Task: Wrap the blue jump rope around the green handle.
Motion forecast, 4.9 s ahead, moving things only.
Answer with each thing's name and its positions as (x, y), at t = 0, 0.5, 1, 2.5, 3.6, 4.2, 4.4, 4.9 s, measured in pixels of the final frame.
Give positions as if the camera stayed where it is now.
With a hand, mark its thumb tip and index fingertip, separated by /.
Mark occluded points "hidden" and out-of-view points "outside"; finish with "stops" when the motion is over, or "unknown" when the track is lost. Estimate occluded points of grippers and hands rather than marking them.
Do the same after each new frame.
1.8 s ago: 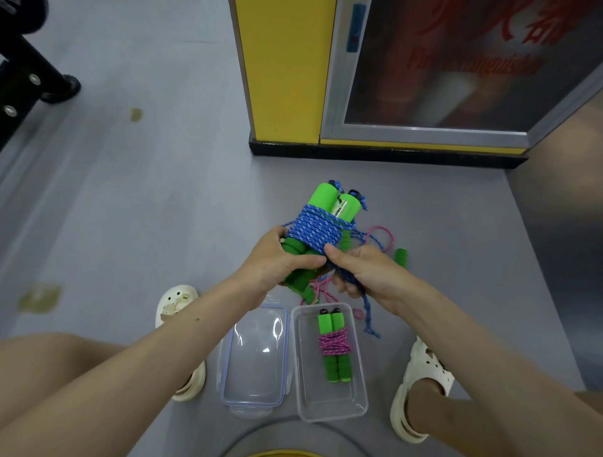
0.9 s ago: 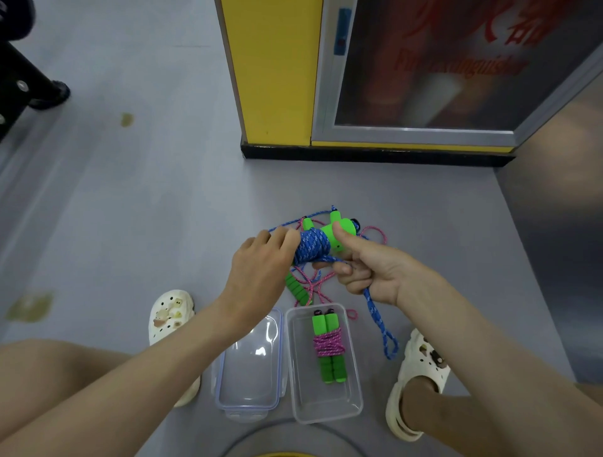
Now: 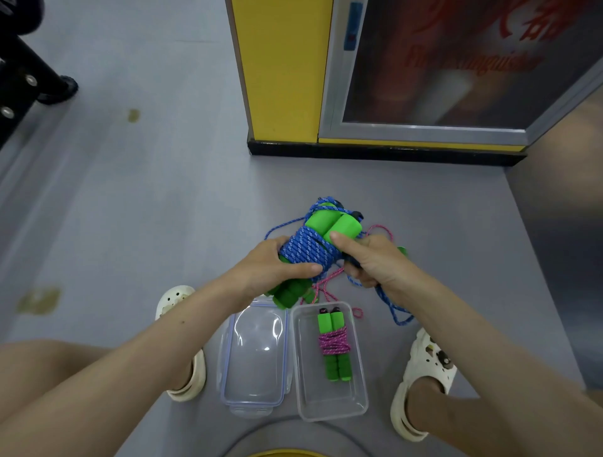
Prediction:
blue jump rope wound on green handles: (311, 252) (310, 244) (327, 243) (305, 236) (306, 244) (305, 254) (307, 257) (311, 267)
left hand: (324, 272)/(314, 254) (302, 260)/(293, 238) (334, 252)/(311, 233) (325, 259)/(302, 230) (330, 249)/(309, 233) (314, 256)/(303, 245) (315, 261)/(305, 248) (319, 266)/(314, 262)
right hand: (327, 233)/(342, 260) (321, 238)/(317, 276) (326, 228)/(334, 258) (326, 250)/(323, 234) (326, 250)/(317, 232) (321, 256)/(317, 253) (321, 265)/(322, 261) (320, 281)/(324, 274)

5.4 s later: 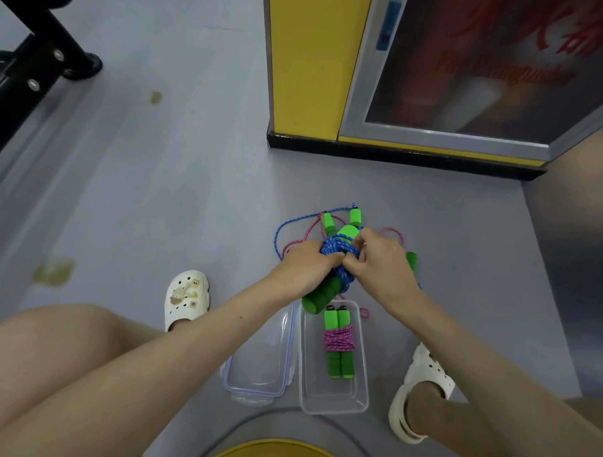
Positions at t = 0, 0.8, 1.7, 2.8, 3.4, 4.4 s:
blue jump rope wound on green handles: (336, 259) (331, 268) (330, 280) (337, 270) (341, 261) (347, 268)
left hand: (343, 252)/(337, 259) (335, 261)/(335, 263) (346, 262)/(335, 275) (343, 258)/(342, 259) (345, 246)/(333, 247) (332, 237)/(335, 255)
right hand: (348, 253)/(352, 248) (346, 260)/(337, 248) (344, 275)/(343, 273) (351, 239)/(360, 244) (346, 238)/(371, 217) (346, 247)/(339, 243)

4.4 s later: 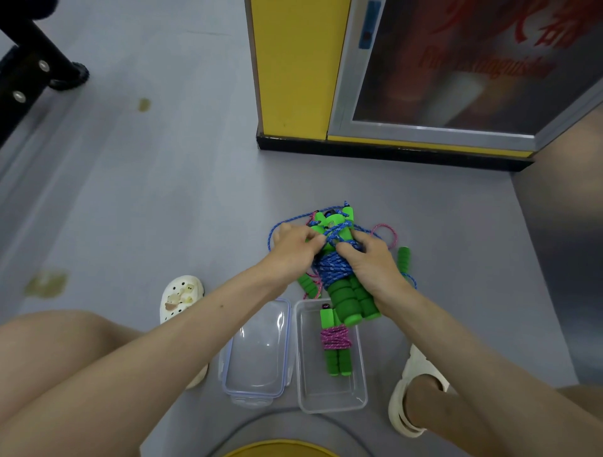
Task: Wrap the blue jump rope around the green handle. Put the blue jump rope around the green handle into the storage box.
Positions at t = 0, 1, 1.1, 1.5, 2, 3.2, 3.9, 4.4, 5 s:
blue jump rope wound on green handles: (336, 265) (343, 264) (340, 262) (332, 274) (329, 287) (349, 333) (317, 338) (316, 335) (315, 334)
bundled pink jump rope with green handles: (336, 339) (336, 339) (336, 339) (336, 339) (336, 339) hidden (340, 327) stops
left hand: (321, 235)/(325, 253) (334, 236)/(337, 238) (333, 230)/(331, 232) (329, 228)/(319, 234) (332, 237)/(322, 245) (347, 338)/(342, 335) (309, 348)/(302, 338) (318, 351)/(324, 322) (318, 347)/(322, 320)
right hand: (335, 245)/(328, 241) (335, 230)/(330, 232) (334, 232)/(328, 232) (322, 256)/(329, 212) (314, 283)/(315, 261) (355, 304)/(350, 313) (322, 349)/(321, 337) (330, 338)/(320, 334) (329, 353)/(329, 337)

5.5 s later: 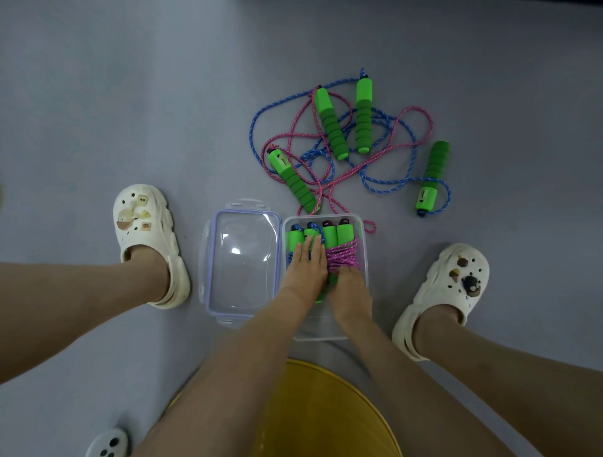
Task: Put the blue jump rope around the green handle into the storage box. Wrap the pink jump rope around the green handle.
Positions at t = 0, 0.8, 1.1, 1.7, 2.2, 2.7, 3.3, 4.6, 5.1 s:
blue jump rope wound on green handles: (308, 258) (312, 261) (317, 277) (317, 282) (317, 281) (315, 278) (316, 291) stops
loose pink jump rope with green handles: (294, 179) (294, 179) (294, 179) (294, 179) (294, 179) (294, 179) (294, 179) (277, 243) (245, 170)
left hand: (316, 267)/(321, 237) (318, 264)/(320, 219) (324, 269)/(320, 231) (321, 280)/(318, 242) (310, 299)/(320, 265) (305, 301)/(321, 271) (299, 194)/(284, 192) (317, 319)/(306, 290) (316, 163)/(399, 186)
right hand: (336, 280)/(336, 271) (348, 310)/(341, 290) (355, 306)/(345, 288) (339, 312)/(337, 286) (328, 313)/(327, 281) (330, 284)/(329, 279) (328, 213)/(324, 194) (378, 205)/(361, 216) (328, 122)/(291, 155)

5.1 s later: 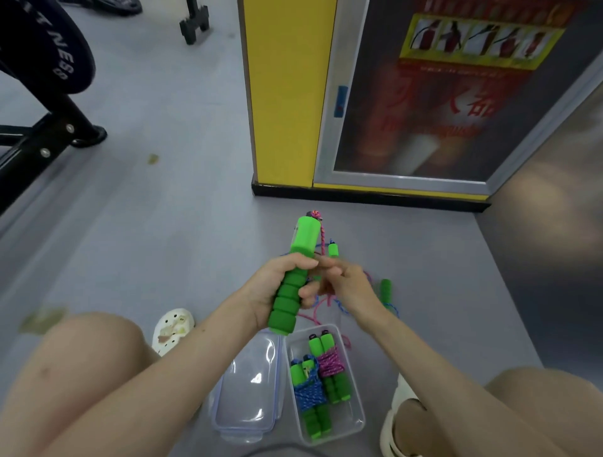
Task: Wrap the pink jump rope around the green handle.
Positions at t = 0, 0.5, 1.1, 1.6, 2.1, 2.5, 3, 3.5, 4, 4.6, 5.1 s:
loose pink jump rope with green handles: (295, 274) (299, 279) (285, 266) (290, 296) (291, 275) (284, 282) (291, 296) (288, 269) (285, 294) (292, 305) (304, 276)
left hand: (319, 266)/(334, 269) (321, 261)/(335, 279) (305, 268)/(305, 247) (316, 304)/(345, 297) (315, 268)/(326, 232) (307, 285)/(304, 270) (311, 306)/(343, 299) (305, 267)/(322, 231) (304, 302)/(308, 283) (308, 317)/(341, 308) (326, 278)/(349, 240)
right hand: (318, 262)/(306, 273) (316, 292)/(304, 281) (299, 304)/(301, 313) (321, 260)/(318, 268) (305, 300)/(299, 305) (305, 290)/(303, 292) (318, 264)/(315, 268) (303, 291)/(303, 306) (315, 285)/(309, 280) (335, 265)/(337, 268) (319, 298)/(316, 303)

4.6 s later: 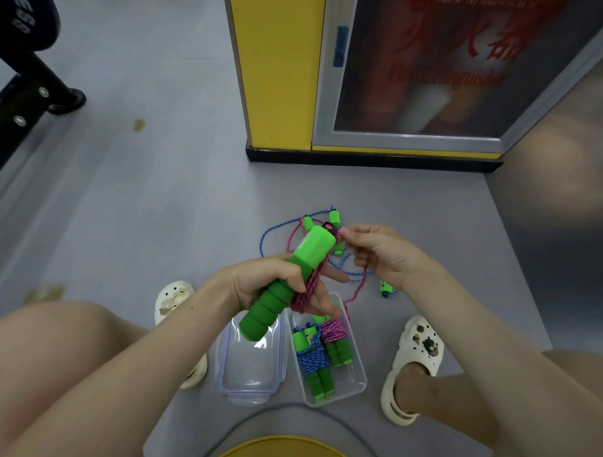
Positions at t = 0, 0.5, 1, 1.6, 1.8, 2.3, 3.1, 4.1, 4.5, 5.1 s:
loose pink jump rope with green handles: (289, 282) (302, 250) (291, 273) (293, 285) (297, 270) (299, 259) (299, 276) (281, 284) (290, 277) (299, 251)
left hand: (306, 296)/(342, 284) (324, 253)/(351, 209) (314, 285)/(318, 232) (311, 302)/(341, 296) (321, 276)/(361, 258) (321, 264)/(322, 244) (320, 283)/(356, 265) (299, 294)/(313, 281) (307, 290)/(333, 289) (318, 247)/(344, 221)
right hand: (336, 237)/(338, 240) (319, 272)/(316, 277) (311, 280)/(304, 280) (319, 256)/(316, 253) (322, 263)/(315, 266) (310, 274)/(307, 275) (321, 254)/(316, 258) (321, 262)/(318, 262) (321, 249)/(315, 255) (309, 272)/(304, 280)

